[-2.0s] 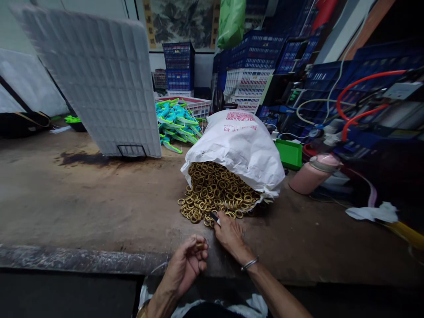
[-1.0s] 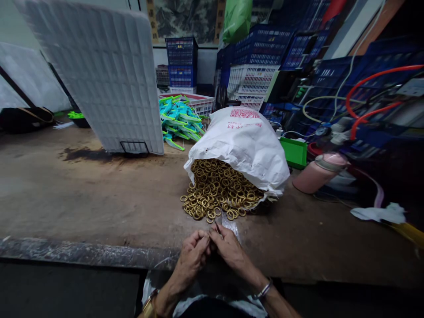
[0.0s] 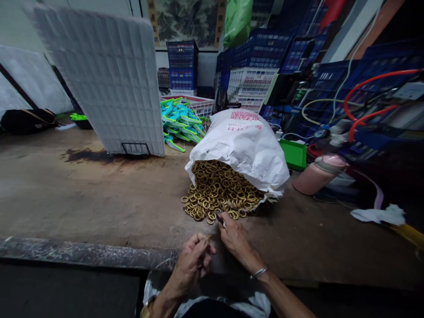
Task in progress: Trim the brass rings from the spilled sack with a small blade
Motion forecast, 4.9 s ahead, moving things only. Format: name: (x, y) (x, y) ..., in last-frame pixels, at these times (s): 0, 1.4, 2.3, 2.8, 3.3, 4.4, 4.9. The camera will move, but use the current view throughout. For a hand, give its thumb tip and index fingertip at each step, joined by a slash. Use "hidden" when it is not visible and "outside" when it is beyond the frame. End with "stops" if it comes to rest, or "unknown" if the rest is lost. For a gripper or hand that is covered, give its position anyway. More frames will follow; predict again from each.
small trimming blade: (220, 220) (220, 223) (220, 223) (211, 237) (223, 223) (212, 231) (217, 225)
brass ring: hidden (206, 231) (208, 231) (206, 230) (211, 239) hidden hidden
brass ring: hidden (209, 219) (209, 219) (209, 219) (209, 219) (205, 230) (205, 229)
left hand: (207, 238)/(210, 250) (203, 229)/(206, 232) (207, 229)/(205, 240) (205, 227)/(203, 236) (208, 235)/(207, 244) (203, 226)/(204, 232) (208, 229)/(208, 237)
right hand: (223, 225)/(218, 221) (209, 222)/(211, 231) (213, 223)/(212, 230) (218, 241)/(209, 238) (228, 231)/(221, 225) (210, 231)/(208, 231) (208, 223)/(209, 234)

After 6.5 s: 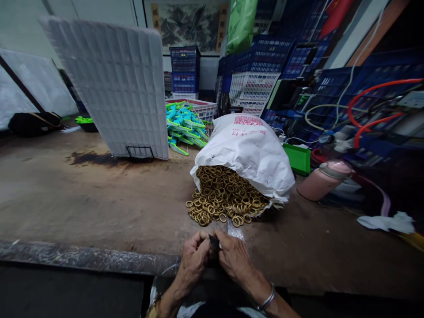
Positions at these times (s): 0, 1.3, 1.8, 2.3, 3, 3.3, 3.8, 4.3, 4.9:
small trimming blade: (215, 242) (223, 218) (222, 230) (226, 233) (222, 233) (223, 231) (215, 244) (221, 231) (216, 218)
brass ring: hidden hidden hidden (212, 238) (211, 239) (211, 239) (210, 239) (214, 242) (203, 239)
left hand: (212, 238)/(208, 247) (205, 235)/(206, 242) (203, 233)/(203, 242) (211, 236)/(211, 238) (212, 237)/(210, 248) (211, 238)/(210, 248) (211, 236)/(208, 246) (213, 240)/(210, 248) (203, 236)/(204, 235)
right hand: (225, 250)/(213, 243) (223, 219)/(224, 217) (230, 232)/(223, 227) (214, 238)/(217, 245) (212, 234)/(215, 241) (214, 232)/(215, 239) (223, 254)/(212, 245) (225, 235)/(220, 231) (218, 221)/(219, 218)

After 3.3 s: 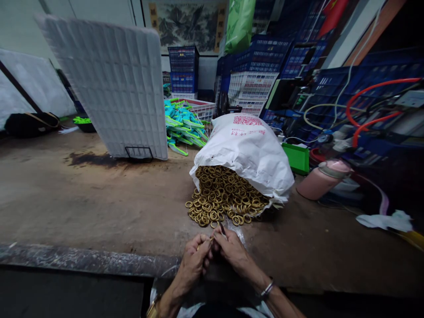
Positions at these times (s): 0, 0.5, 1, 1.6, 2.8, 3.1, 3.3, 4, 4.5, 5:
small trimming blade: (223, 231) (215, 244) (221, 232) (216, 218) (219, 235) (219, 235) (218, 235) (224, 231) (214, 246) (221, 230)
brass ring: (211, 239) (210, 240) (214, 243) (203, 240) hidden hidden hidden hidden hidden hidden
brass ring: hidden hidden hidden hidden (211, 243) (209, 241) (209, 241) (211, 239) (209, 241) (204, 258)
left hand: (211, 238)/(210, 249) (211, 237)/(208, 247) (213, 241)/(210, 249) (203, 236)/(204, 235) (211, 240)/(211, 245) (211, 240)/(210, 247) (211, 241)/(210, 248) (209, 238)/(209, 250) (209, 240)/(207, 251) (203, 259)/(201, 270)
right hand: (214, 232)/(215, 240) (223, 254)/(212, 246) (225, 235)/(220, 231) (218, 221)/(218, 218) (209, 242)/(213, 246) (210, 234)/(211, 244) (209, 234)/(213, 246) (214, 232)/(214, 241) (222, 254)/(210, 246) (227, 239)/(220, 233)

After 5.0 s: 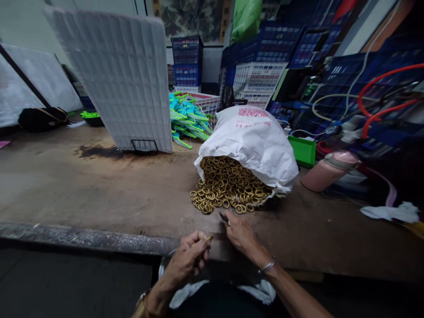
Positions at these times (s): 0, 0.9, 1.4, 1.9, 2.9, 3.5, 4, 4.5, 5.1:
small trimming blade: (225, 218) (222, 224) (239, 210) (237, 218) (237, 224) (233, 232) (226, 236) (241, 212) (238, 220)
brass ring: hidden hidden hidden hidden (226, 231) (223, 230) (223, 229) (221, 232) (215, 238)
brass ring: hidden hidden hidden hidden hidden hidden hidden (236, 212) (228, 220)
right hand: (230, 226)/(223, 221) (230, 228)/(222, 224) (240, 212)/(240, 207) (243, 221)/(237, 215) (227, 225)/(229, 233) (233, 234)/(227, 234) (235, 243)/(224, 237) (242, 216)/(240, 211) (233, 215)/(231, 218)

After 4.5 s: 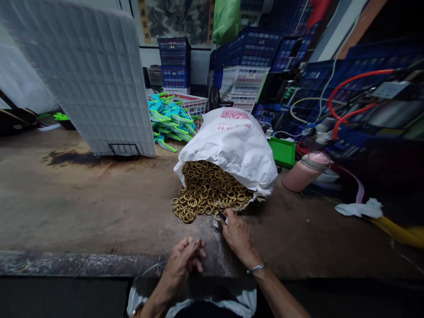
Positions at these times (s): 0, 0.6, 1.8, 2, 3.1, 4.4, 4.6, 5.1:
small trimming blade: (223, 217) (219, 227) (203, 242) (202, 242) (207, 239) (198, 244) (203, 232) (193, 204)
brass ring: (198, 244) (193, 250) hidden hidden hidden hidden hidden hidden
brass ring: (218, 217) (208, 228) (198, 233) (197, 235) hidden hidden hidden hidden
brass ring: hidden hidden hidden hidden (197, 238) (191, 238) (193, 243) (181, 246)
left hand: (198, 241)/(199, 249) (197, 231)/(198, 232) (199, 236)/(199, 243) (198, 236)/(197, 247) (195, 236)/(196, 236) (188, 236)/(189, 245) (190, 240)/(190, 249) (183, 238)/(185, 239)
right hand: (224, 222)/(222, 216) (213, 222)/(212, 225) (211, 250)/(200, 243) (211, 248)/(201, 242) (204, 240)/(202, 240) (206, 250)/(196, 243) (210, 239)/(204, 233) (197, 206)/(195, 202)

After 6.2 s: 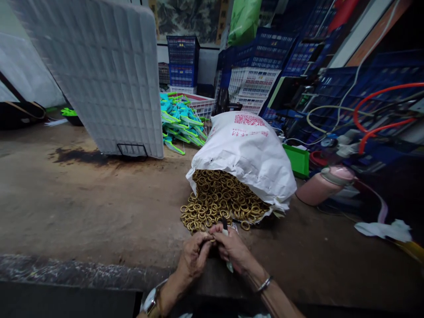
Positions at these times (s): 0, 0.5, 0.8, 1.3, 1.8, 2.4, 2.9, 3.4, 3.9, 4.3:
small trimming blade: (225, 229) (222, 231) (221, 239) (218, 231) (212, 220) (225, 228) (221, 233) (221, 240) (217, 235) (205, 238)
brass ring: hidden hidden hidden hidden hidden (209, 230) (208, 235) (209, 240) (207, 250) hidden
handful of brass rings: hidden hidden hidden hidden (197, 263) (196, 245) (198, 249) (196, 254) (193, 260) (183, 261)
left hand: (211, 243)/(217, 242) (212, 239)/(211, 248) (210, 237)/(208, 245) (212, 244)/(209, 252) (205, 245)/(207, 244) (210, 236)/(207, 234) (212, 241)/(212, 244) (207, 238)/(207, 248) (207, 246)/(206, 255) (187, 240)/(188, 245)
right hand: (212, 232)/(212, 233) (210, 231)/(212, 240) (217, 240)/(212, 242) (226, 240)/(218, 233) (213, 223)/(212, 220) (213, 227)/(213, 233) (210, 231)/(211, 239) (215, 238)/(211, 243) (225, 244)/(217, 237) (205, 242)/(204, 234)

